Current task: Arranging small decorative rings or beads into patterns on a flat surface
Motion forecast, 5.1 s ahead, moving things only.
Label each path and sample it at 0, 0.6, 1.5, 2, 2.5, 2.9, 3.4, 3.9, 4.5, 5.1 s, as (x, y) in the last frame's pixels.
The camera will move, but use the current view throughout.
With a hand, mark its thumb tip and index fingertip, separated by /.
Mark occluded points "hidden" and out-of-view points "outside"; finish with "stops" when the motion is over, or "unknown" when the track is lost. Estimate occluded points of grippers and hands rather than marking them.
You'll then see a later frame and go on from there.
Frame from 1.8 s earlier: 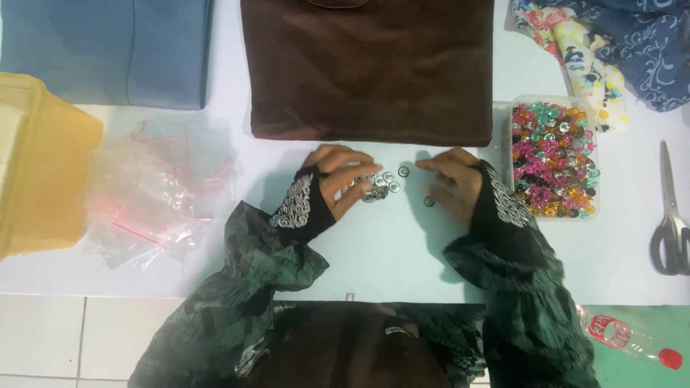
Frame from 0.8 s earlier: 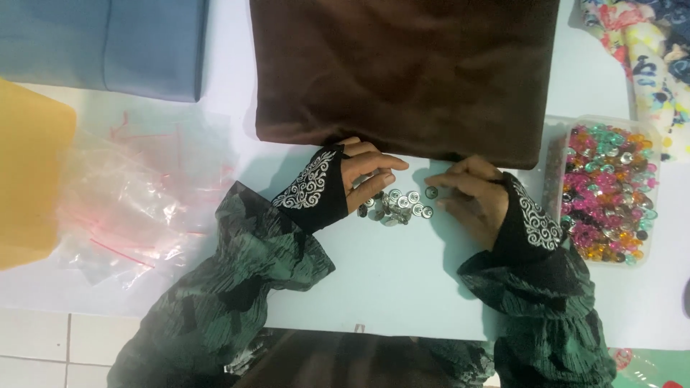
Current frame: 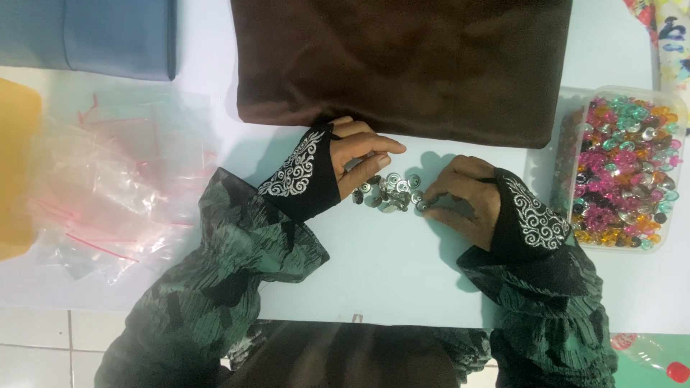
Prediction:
left hand: (387, 159)/(400, 152) (387, 161)/(400, 155) (404, 213)/(401, 210) (398, 211)/(388, 200) (401, 221)/(405, 216) (383, 218)/(389, 204) (382, 219)/(382, 212) (382, 216)/(384, 211) (386, 216)/(387, 206) (372, 214)/(374, 194)
right hand: (424, 211)/(426, 199) (408, 225)/(407, 219) (449, 190)/(452, 184) (441, 191)/(441, 189) (442, 192)/(441, 187) (409, 199)/(405, 179) (425, 188)/(424, 179) (483, 182)/(473, 172) (457, 176)/(454, 168) (386, 220)/(391, 203)

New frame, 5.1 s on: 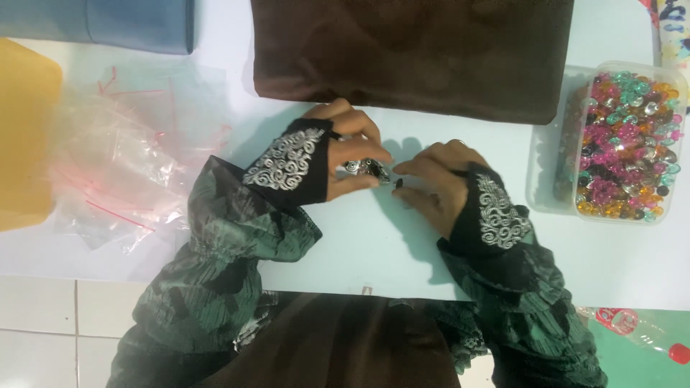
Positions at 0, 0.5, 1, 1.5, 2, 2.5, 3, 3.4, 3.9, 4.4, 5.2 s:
round silver button: (425, 199) (417, 199) hidden hidden hidden (457, 164) stops
round silver button: hidden hidden (408, 162) (401, 146) stops
left hand: (384, 178)/(386, 158) (389, 194)/(387, 185) (399, 207)/(385, 194) (383, 201)/(372, 195) (384, 189)/(365, 191) (387, 213)/(371, 200) (407, 197)/(392, 190) (377, 162)/(372, 159) (372, 186)/(367, 171) (360, 182)/(358, 167) (391, 210)/(370, 202)
right hand: (396, 189)/(401, 171) (410, 177)/(406, 173) (417, 176)/(420, 172) (423, 195)/(410, 188) (403, 168)/(401, 162) (422, 213)/(416, 209) (467, 208)/(459, 198) (420, 209)/(415, 203) (418, 182)/(415, 171) (389, 196)/(391, 187) (444, 203)/(445, 188)

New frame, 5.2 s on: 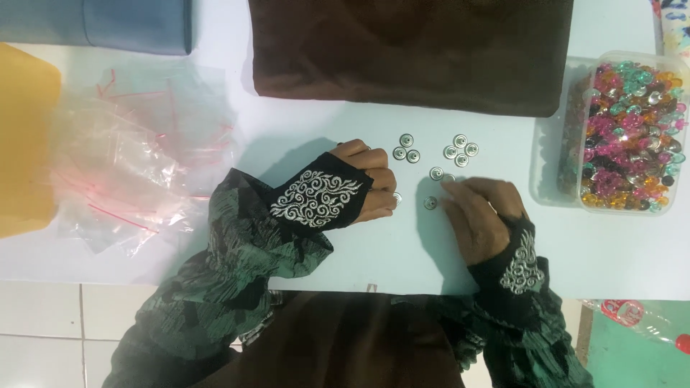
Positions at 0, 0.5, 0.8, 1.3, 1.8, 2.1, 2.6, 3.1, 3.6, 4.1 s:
round silver button: (430, 203) (430, 203) (404, 188) hidden hidden hidden (426, 172) stops
round silver button: (399, 153) (399, 153) (399, 153) (399, 153) (399, 153) (399, 153) (399, 153) (399, 153) (399, 153) (377, 149)
round silver button: (413, 155) (413, 155) (413, 155) (413, 155) (413, 155) (413, 155) (413, 155) (408, 152) (403, 148) (388, 141)
round silver button: hidden hidden hidden hidden hidden (364, 166) (364, 166) (356, 168) (364, 139) (364, 139)
left hand: (395, 207)/(375, 199) (406, 197)/(384, 194) (371, 158)/(370, 152) (356, 178)/(352, 160) (344, 174)/(339, 165) (344, 175)/(338, 165) (347, 175)/(338, 167) (342, 169)/(328, 166) (345, 172)/(332, 167) (332, 173)/(334, 141)
right hand: (448, 198)/(450, 184) (447, 171)/(439, 162) (413, 202)/(407, 191) (423, 182)/(420, 172) (364, 176)/(363, 164) (374, 197)/(375, 192) (374, 210)/(376, 199) (367, 168)/(368, 158) (411, 151)/(409, 124) (379, 148)/(376, 125)

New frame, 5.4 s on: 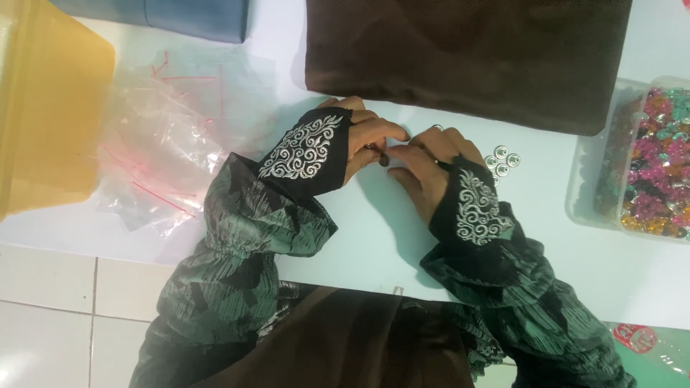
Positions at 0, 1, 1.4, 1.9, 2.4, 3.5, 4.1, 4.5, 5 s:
round silver button: hidden (402, 160) (406, 139) stops
round silver button: (384, 160) (415, 175) (411, 155) stops
left hand: (378, 148)/(397, 138) (400, 148)/(397, 153) (402, 136)/(398, 129) (374, 117)/(371, 118) (362, 157)/(355, 127) (385, 160)/(387, 162) (375, 144)/(376, 132) (360, 122)/(364, 113) (384, 148)/(384, 140)
right hand: (394, 166)/(396, 152) (420, 177)/(424, 167) (438, 149)/(442, 139) (442, 145)/(446, 134) (367, 152)/(373, 130) (433, 202)/(435, 196) (446, 185)/(440, 170) (378, 172)/(384, 163) (429, 236)/(426, 217)

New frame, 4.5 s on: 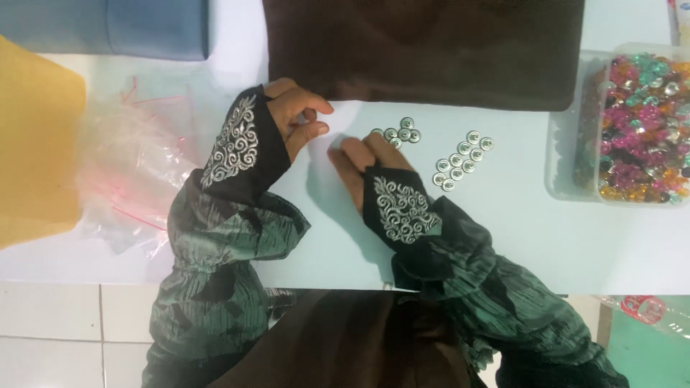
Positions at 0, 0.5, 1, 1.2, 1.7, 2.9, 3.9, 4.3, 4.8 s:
left hand: (326, 123)/(329, 114) (353, 147)/(353, 139) (359, 146)/(360, 138) (376, 145)/(383, 138) (665, 169)/(686, 147) (659, 70)/(676, 66) outside outside (553, 109)/(575, 78)
right hand: (348, 171)/(357, 161) (408, 229)/(404, 210) (427, 205)/(429, 190) (457, 217)/(450, 203) outside (685, 98)/(681, 89) outside outside (679, 163)/outside

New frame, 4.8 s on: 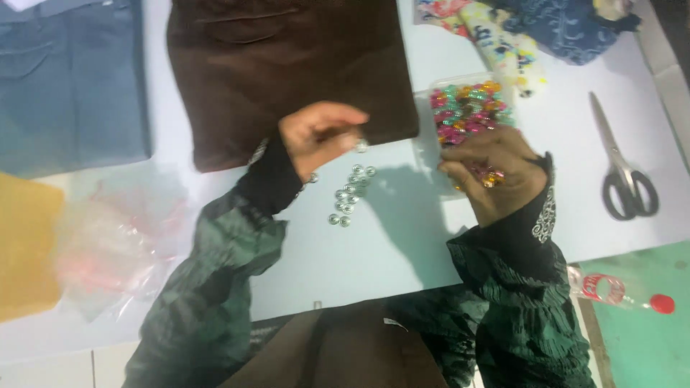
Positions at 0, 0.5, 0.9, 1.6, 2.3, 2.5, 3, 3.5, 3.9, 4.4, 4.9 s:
round silver button: (361, 144) (269, 193) (264, 191) (270, 189) stops
round silver button: (442, 164) (334, 189) (278, 202) stops
left hand: (357, 141)/(364, 119) (264, 195)/(271, 179) (257, 189)/(259, 182) (257, 190)/(257, 178) (470, 120)/(478, 108) (475, 93)/(478, 88) (477, 103)/(484, 104) (499, 91)/(511, 79) (492, 104)/(505, 90) (500, 150)/(497, 139) (511, 144)/(506, 142)
right hand: (438, 157)/(443, 153) (288, 204)/(290, 201) (279, 196)/(282, 194) (297, 202)/(298, 195) (515, 132)/(510, 121) (502, 120)/(497, 111) (489, 119)/(483, 118) (510, 108)/(510, 101) (518, 107)/(519, 102) (529, 124)/(532, 117) (531, 131)/(536, 123)

